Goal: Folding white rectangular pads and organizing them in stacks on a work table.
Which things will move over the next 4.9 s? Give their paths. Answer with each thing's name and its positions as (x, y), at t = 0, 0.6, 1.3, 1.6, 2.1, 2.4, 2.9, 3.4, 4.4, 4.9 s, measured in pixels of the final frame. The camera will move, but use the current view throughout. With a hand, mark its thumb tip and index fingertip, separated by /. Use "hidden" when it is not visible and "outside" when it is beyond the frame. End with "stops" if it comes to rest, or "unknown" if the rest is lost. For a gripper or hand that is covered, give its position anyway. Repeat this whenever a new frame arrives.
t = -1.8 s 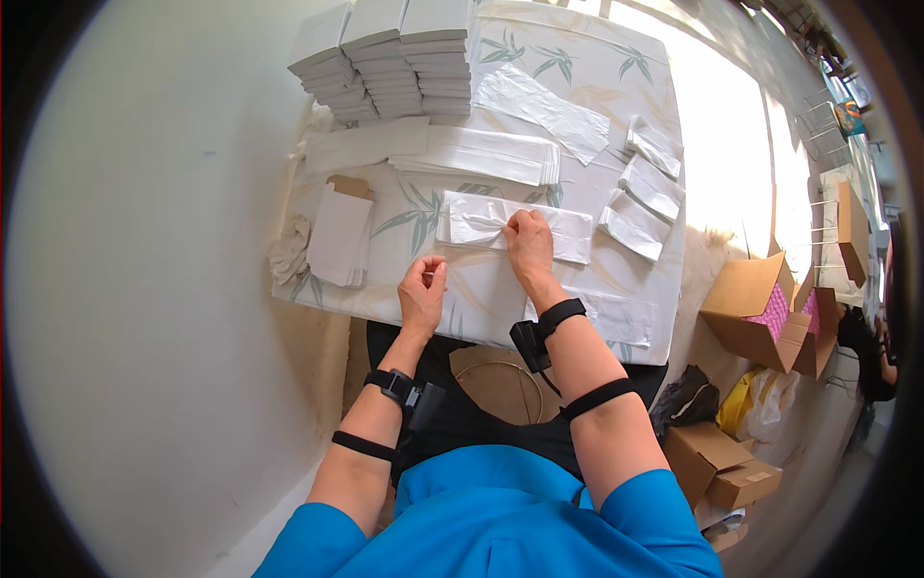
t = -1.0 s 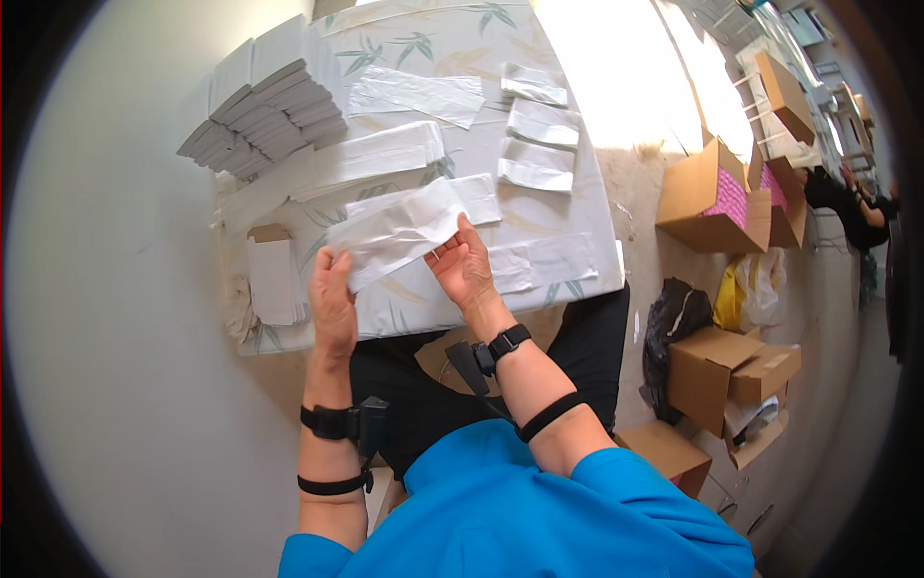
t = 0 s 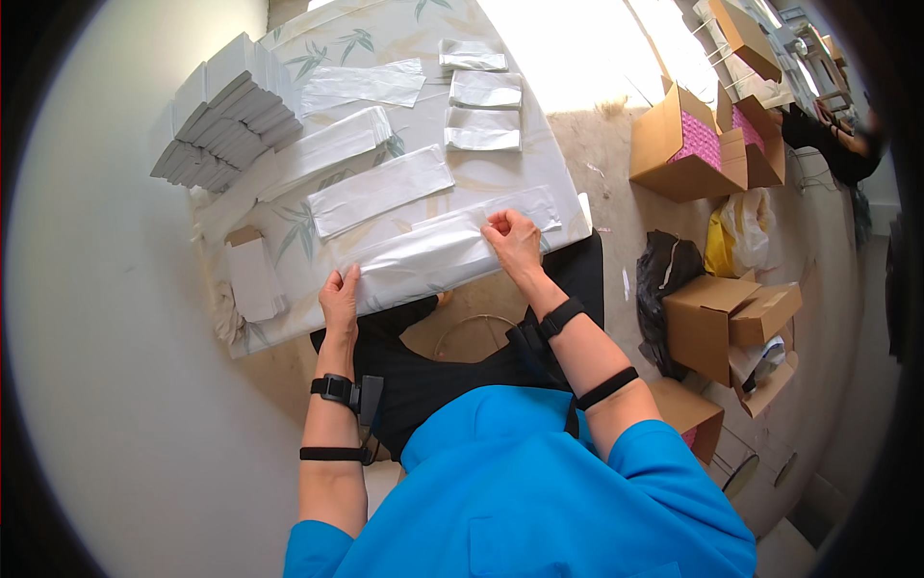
left hand: (355, 265)/(356, 278) (365, 253)/(357, 265) (456, 237)/(455, 232) (465, 233)/(464, 229) (460, 235)/(457, 234) (456, 232)/(454, 228) (470, 226)/(469, 230) (476, 233)/(469, 239) (469, 233)/(465, 240) (467, 232)/(462, 239)
right hand: (487, 229)/(492, 223) (487, 222)/(495, 219) (493, 209)/(500, 214) (499, 213)/(508, 218) (489, 233)/(497, 234) (488, 232)/(495, 233) (485, 230)/(492, 231) (478, 239)/(490, 232) (487, 230)/(494, 214) (476, 235)/(486, 201)

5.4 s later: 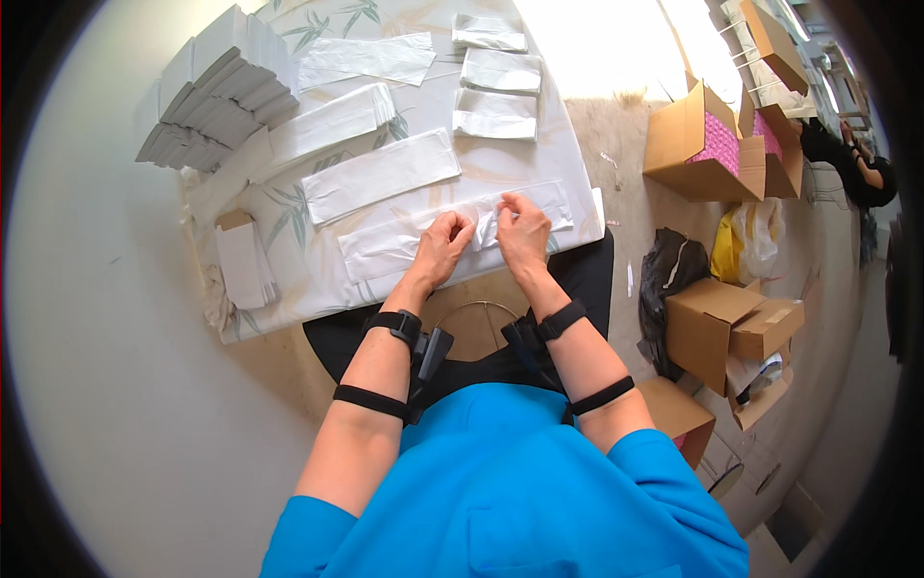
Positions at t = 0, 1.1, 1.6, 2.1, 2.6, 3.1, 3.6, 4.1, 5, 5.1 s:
white rectangular pad sheet: (410, 240) (409, 235) (364, 258) stops
white rectangular pad sheet: (533, 201) (469, 228) (478, 226) (504, 213) (504, 218) (474, 230) (456, 233) stops
left hand: (472, 226)/(465, 232) (386, 243)/(391, 250) (420, 247)/(417, 241) (489, 236)/(483, 206) (490, 242)/(483, 206) (472, 214)/(448, 192) (426, 226)/(399, 214) stops
right hand: (498, 212)/(496, 206) (495, 217)/(491, 212) (535, 201)/(536, 199) (566, 210)/(575, 205) (550, 199)/(554, 201) (504, 209)/(512, 193) (505, 201)/(510, 203) (491, 193)/(508, 204) (488, 211)/(504, 220) (489, 206)/(505, 218)

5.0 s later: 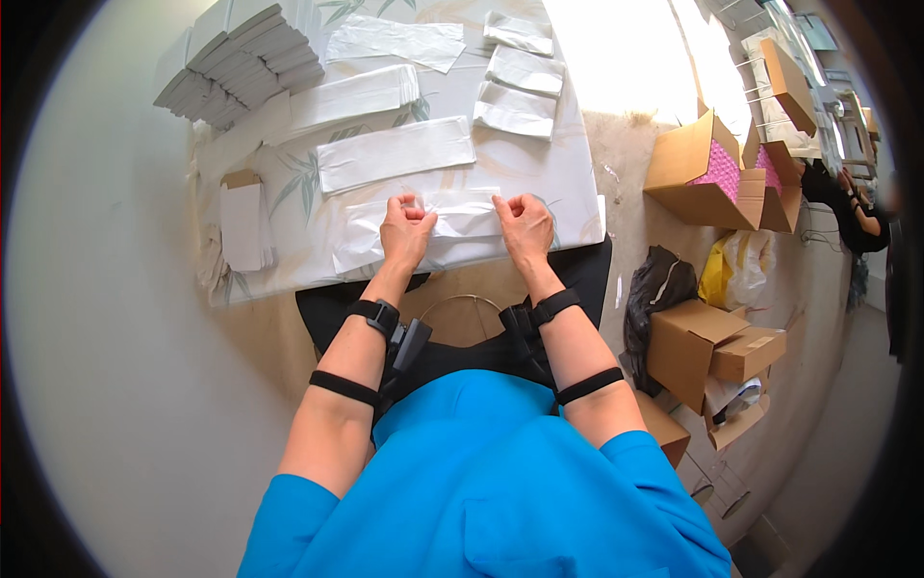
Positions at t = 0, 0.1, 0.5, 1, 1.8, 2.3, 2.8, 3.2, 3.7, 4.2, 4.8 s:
white rectangular pad sheet: (465, 212) (464, 212) (462, 212) (472, 210) (495, 208) (468, 211) (468, 211) (478, 210) (489, 214) (463, 213) (463, 213)
left hand: (434, 212)/(412, 199) (432, 210)/(413, 197) (429, 215)/(413, 196) (454, 227)/(453, 214) (493, 189)/(486, 186) (419, 225)/(419, 209) (446, 230)/(443, 220) (462, 215)/(454, 205) (490, 184)/(476, 183) (317, 232)/(300, 228) (364, 250)/(355, 256)
right hand: (497, 202)/(511, 213) (498, 198)/(512, 211) (497, 201)/(511, 213) (497, 200)/(515, 210) (495, 226)/(510, 226) (509, 200)/(505, 191) (518, 180)/(514, 174) (504, 211)/(514, 212) (497, 222)/(509, 224) (522, 225)/(523, 227) (372, 262)/(382, 247)

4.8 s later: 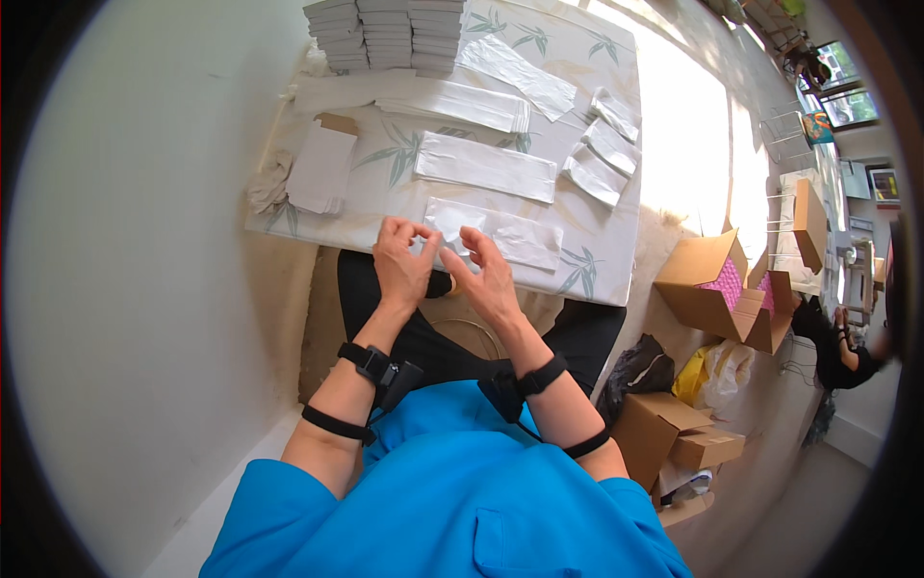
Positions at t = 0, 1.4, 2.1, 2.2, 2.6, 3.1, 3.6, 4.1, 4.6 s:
white rectangular pad sheet: (449, 223) (489, 233) (491, 231) (493, 231) (498, 229) (498, 230) (525, 243) (531, 238) (538, 239)
white rectangular pad sheet: (525, 243) (545, 250) (549, 250) (592, 255) stops
left hand: (439, 237)/(427, 239) (464, 248)/(494, 225) (457, 252)/(491, 229) (457, 251)/(490, 229) (477, 254)/(489, 229) (476, 232)/(469, 231) (498, 246)/(506, 235) (478, 249)/(502, 237) (469, 257)/(500, 249)
right hand: (450, 249)/(460, 241) (608, 251)/(608, 249) (614, 249)/(625, 244) (590, 244)/(594, 234) (521, 245)/(515, 233) (520, 245)/(515, 232) (539, 236)/(535, 246) (546, 243)/(547, 253) (558, 245)/(561, 251)

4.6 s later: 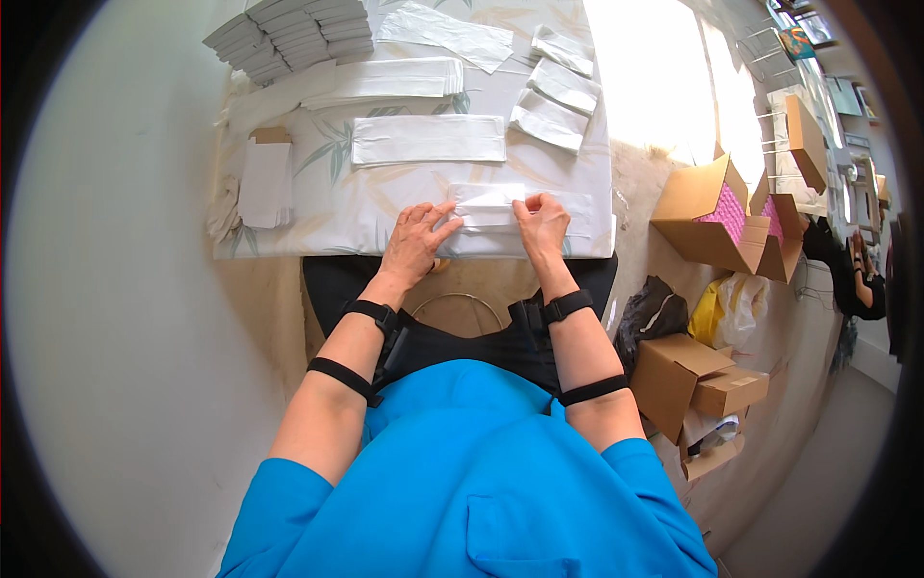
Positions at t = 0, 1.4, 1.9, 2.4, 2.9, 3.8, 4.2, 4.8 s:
white rectangular pad sheet: (429, 139) (424, 140) (420, 136) (407, 162) (439, 220) (449, 202) (441, 204) (442, 202)
left hand: (430, 236)/(459, 220) (374, 186)/(373, 175) (380, 141)/(369, 149) (331, 167)/(342, 164) (363, 207)/(365, 214) (389, 198)/(380, 188) (494, 214)/(492, 207) (497, 211)/(490, 216)
right hand: (524, 202)/(528, 209) (424, 148)/(434, 141) (424, 145)/(434, 143) (496, 161)/(484, 155) (509, 217)/(512, 216) (514, 209)/(522, 213) (507, 208)/(519, 211) (506, 221)/(507, 223)

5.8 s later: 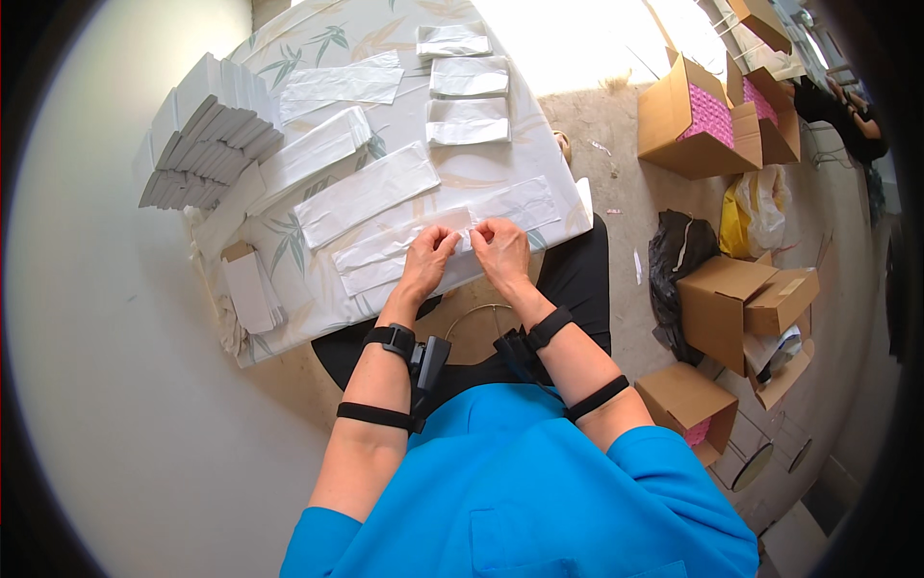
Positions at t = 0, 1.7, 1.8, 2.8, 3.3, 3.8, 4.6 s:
right hand: (472, 233)/(479, 236) (477, 245)/(488, 237) (477, 246)/(490, 236) (482, 249)/(478, 233) (491, 226)/(486, 205) (489, 243)/(490, 224) (486, 238)/(482, 213)

